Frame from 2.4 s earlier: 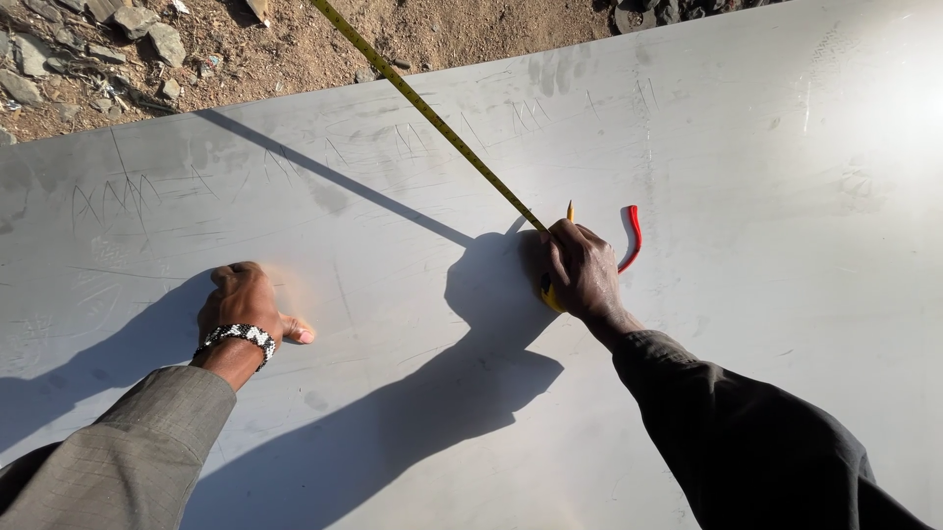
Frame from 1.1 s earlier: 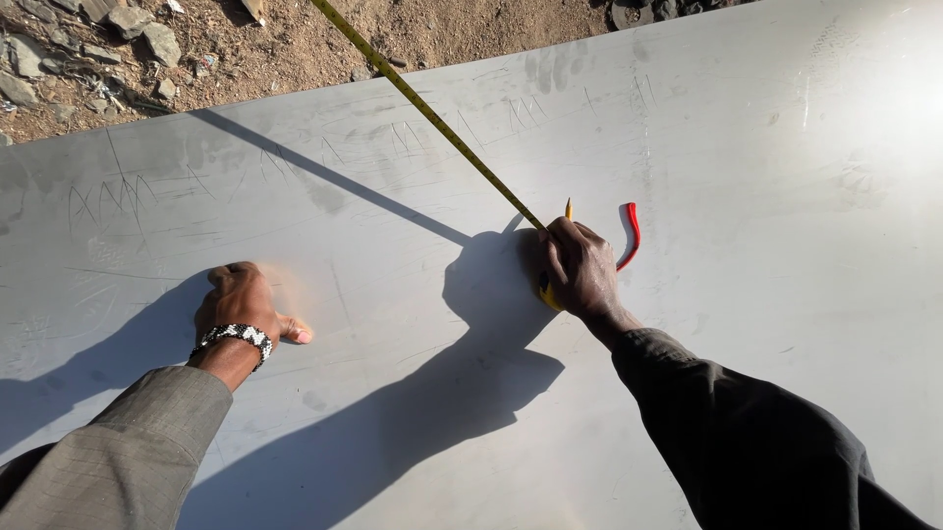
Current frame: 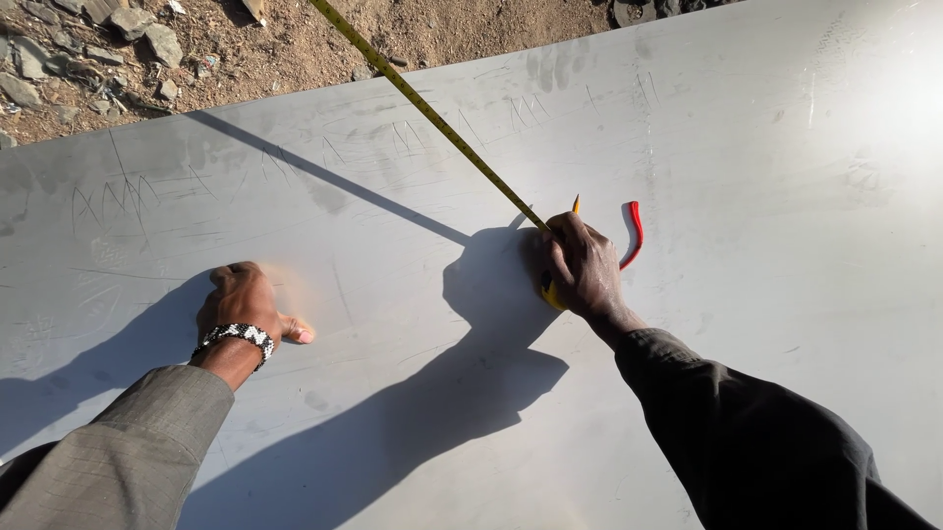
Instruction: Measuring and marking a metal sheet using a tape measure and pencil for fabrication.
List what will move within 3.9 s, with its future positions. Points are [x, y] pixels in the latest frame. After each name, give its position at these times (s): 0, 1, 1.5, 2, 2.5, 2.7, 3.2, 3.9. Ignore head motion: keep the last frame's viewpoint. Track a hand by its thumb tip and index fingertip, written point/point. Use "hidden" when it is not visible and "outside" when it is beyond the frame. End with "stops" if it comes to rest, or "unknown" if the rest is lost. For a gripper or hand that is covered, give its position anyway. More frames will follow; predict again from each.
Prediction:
left hand: [318, 346]/[243, 280] [316, 345]/[242, 279] [317, 345]/[240, 279] [311, 345]/[236, 279] [313, 345]/[241, 283] [314, 347]/[243, 287] [311, 348]/[248, 301] [307, 342]/[250, 295]

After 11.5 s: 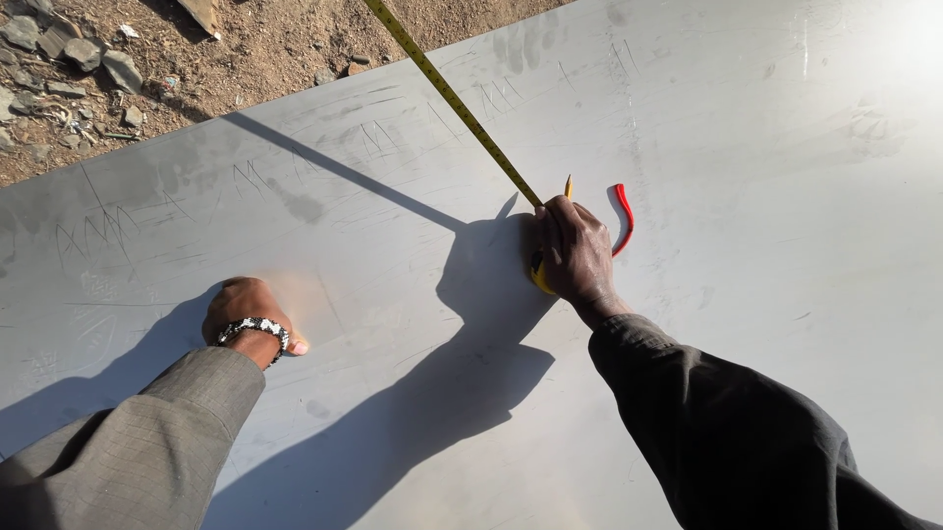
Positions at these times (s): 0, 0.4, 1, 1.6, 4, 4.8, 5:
yellow tape measure with red strap: [548, 258] [683, 124] [714, 54] [733, 52] outside outside outside
orange pencil: [567, 191] [685, 53] [719, 4] [724, 9] outside [698, 6] [696, 7]
right hand: [543, 212]/[547, 225] [664, 94]/[662, 103] [700, 47]/[689, 42] [702, 48]/[707, 47] outside [677, 1]/[665, 16] [675, 1]/[665, 13]

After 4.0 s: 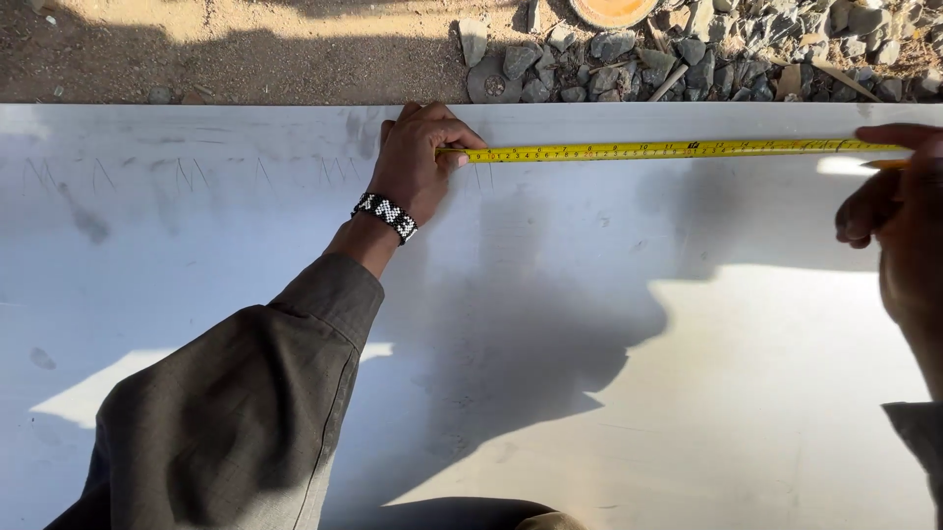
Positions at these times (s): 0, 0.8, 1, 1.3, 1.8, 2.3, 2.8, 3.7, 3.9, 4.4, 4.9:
orange pencil: [886, 163] [561, 161] [561, 160] [549, 164] [533, 161] [528, 161] [536, 157] [579, 184] [578, 182] [574, 166] [572, 167]
right hand: [906, 134]/[820, 140] [536, 149]/[530, 156] [537, 147]/[532, 154] [528, 157]/[522, 157] [512, 155]/[507, 155] [511, 161]/[501, 174] [515, 150]/[507, 153] [554, 169]/[540, 174] [555, 169]/[541, 174] [547, 155]/[542, 162] [551, 157]/[541, 165]

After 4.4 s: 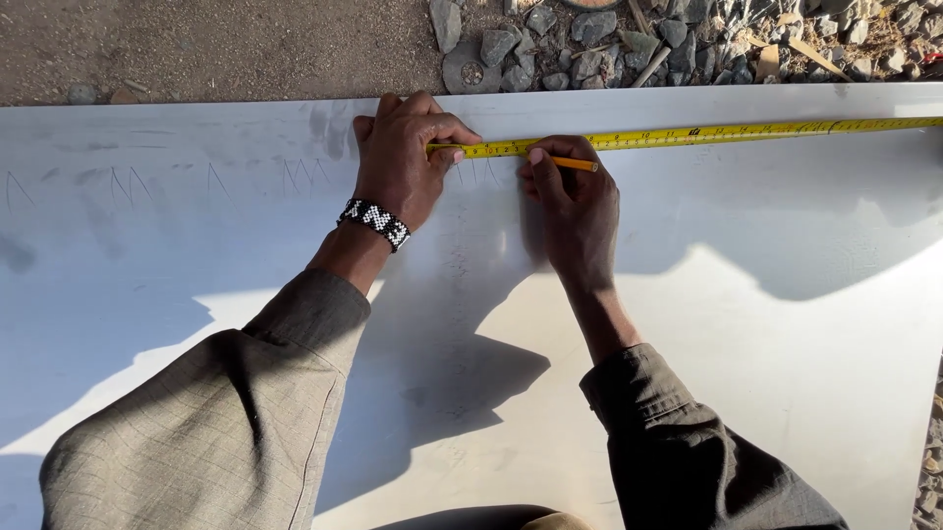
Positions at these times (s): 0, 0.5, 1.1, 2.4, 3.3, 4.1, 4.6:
orange pencil: [567, 162] [566, 163] [574, 154] [618, 157] [613, 154] [637, 152] [634, 156]
right hand: [539, 151]/[532, 159] [543, 154]/[532, 162] [547, 144]/[536, 157] [596, 146]/[583, 153] [590, 154]/[573, 159] [615, 147]/[596, 150] [606, 148]/[590, 148]

